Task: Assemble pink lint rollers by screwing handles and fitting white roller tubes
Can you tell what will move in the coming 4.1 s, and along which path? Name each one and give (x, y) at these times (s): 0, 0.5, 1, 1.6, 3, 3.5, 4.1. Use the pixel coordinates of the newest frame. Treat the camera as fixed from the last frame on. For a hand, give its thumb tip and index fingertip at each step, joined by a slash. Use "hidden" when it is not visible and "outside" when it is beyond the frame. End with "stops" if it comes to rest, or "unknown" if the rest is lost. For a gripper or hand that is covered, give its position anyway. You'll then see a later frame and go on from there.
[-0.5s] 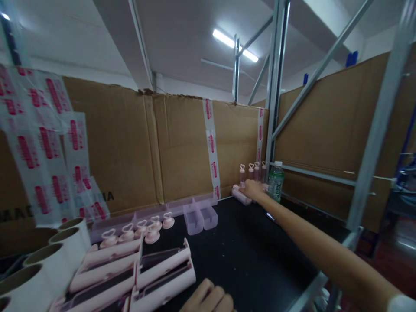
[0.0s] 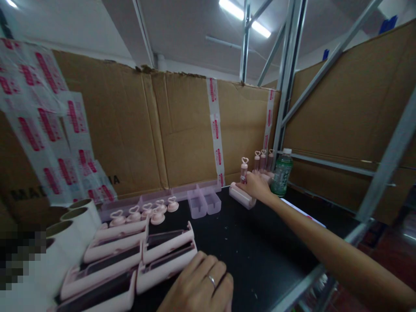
pink lint roller frame with heart handle: (243, 185) (240, 256) (206, 250) (171, 245) (139, 229) (141, 231) (150, 241)
translucent purple roller cover: (242, 198) (250, 285) (230, 276) (204, 258) (234, 185) (230, 185) (226, 189)
white roller tube: (242, 197) (250, 282) (220, 261) (193, 252) (166, 237) (168, 242) (176, 253)
right hand: (241, 184)/(247, 182) (248, 244)/(245, 239) (247, 217)/(249, 212) (185, 303)/(198, 230) (237, 183)/(239, 181) (233, 179)/(235, 177) (197, 238)/(191, 228)

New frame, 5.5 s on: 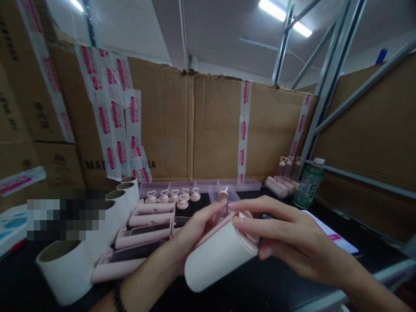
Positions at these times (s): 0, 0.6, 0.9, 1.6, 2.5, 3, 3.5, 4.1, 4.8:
pink lint roller frame with heart handle: (220, 220) (245, 265) (237, 254) (273, 251) (268, 243) (267, 235) (253, 223) (252, 237) (251, 261)
white roller tube: (220, 257) (243, 300) (243, 291) (262, 261) (252, 256) (249, 250) (235, 238) (217, 227) (233, 235)
pink round end cap: hidden hidden hidden hidden (267, 250) (263, 246) (244, 226) (222, 211) hidden
left hand: (226, 201)/(241, 217) (245, 251)/(241, 263) unknown
right hand: (257, 247)/(236, 225) (296, 303)/(258, 259) (285, 292)/(256, 253) (281, 264)/(264, 240) (275, 252)/(262, 235) (272, 243)/(261, 231) (259, 226)/(251, 221) (252, 206)/(248, 208) (249, 217)/(241, 204)

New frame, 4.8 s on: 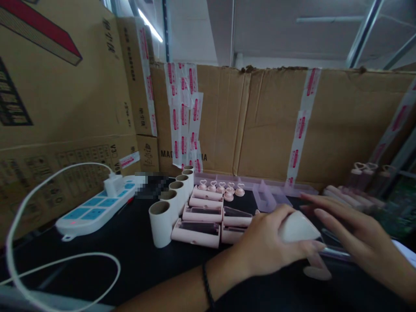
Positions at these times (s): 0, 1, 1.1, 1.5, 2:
white roller tube: (296, 230) (298, 234) (292, 225) (316, 264) (313, 260)
pink round end cap: hidden (331, 229) (317, 216) (252, 195) (239, 195)
left hand: (327, 253)/(303, 226) (330, 260)/(304, 237) (321, 245)/(300, 229) (346, 310)/(322, 257) (346, 306)/(317, 255)
right hand: (312, 217)/(300, 202) (344, 228)/(311, 216) (328, 207)/(305, 198) (247, 179)/(249, 173) (240, 197)/(238, 189)

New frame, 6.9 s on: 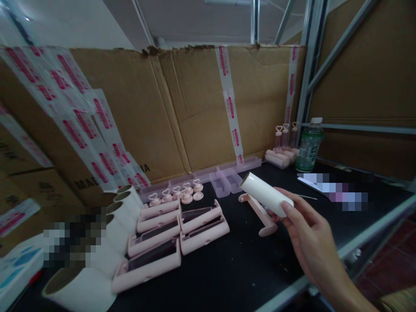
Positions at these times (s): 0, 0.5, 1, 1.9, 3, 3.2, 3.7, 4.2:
white roller tube: (266, 194) (265, 198) (259, 193) (234, 216) (240, 219) (237, 216) (231, 220) (238, 240)
pink round end cap: hidden hidden hidden (259, 232) (268, 238) (265, 231) (258, 236) (244, 187)
right hand: (283, 200)/(277, 190) (283, 200)/(276, 191) (277, 203)/(269, 189) (260, 227)/(248, 203) (269, 228)/(256, 212) (271, 220)/(258, 211) (259, 224)/(250, 215) (238, 183)/(242, 183)

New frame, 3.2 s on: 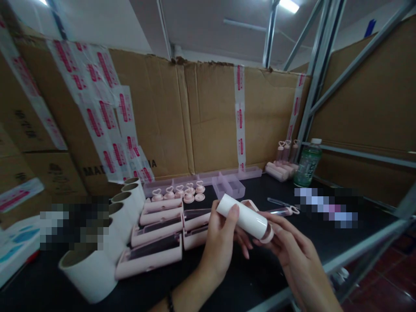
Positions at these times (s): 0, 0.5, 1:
white roller tube: (242, 217) (237, 219) (246, 236)
pink round end cap: (267, 233) (261, 236) (251, 191)
left hand: (237, 206)/(232, 209) (237, 213)/(230, 211) (254, 239)/(239, 223)
right hand: (273, 223)/(261, 215) (264, 225)/(255, 217) (247, 187)/(249, 188)

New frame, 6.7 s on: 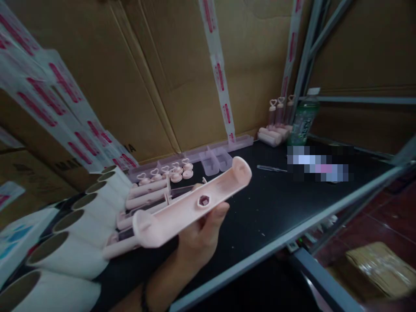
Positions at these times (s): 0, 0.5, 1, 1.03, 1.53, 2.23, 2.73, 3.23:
pink lint roller frame with heart handle: (202, 203) (216, 210) (232, 218) (233, 219) (230, 210) (231, 213) stops
clear-handled screwdriver: (271, 169) (271, 169) (271, 169) (271, 169) (276, 168) (292, 165) (254, 181) (259, 189)

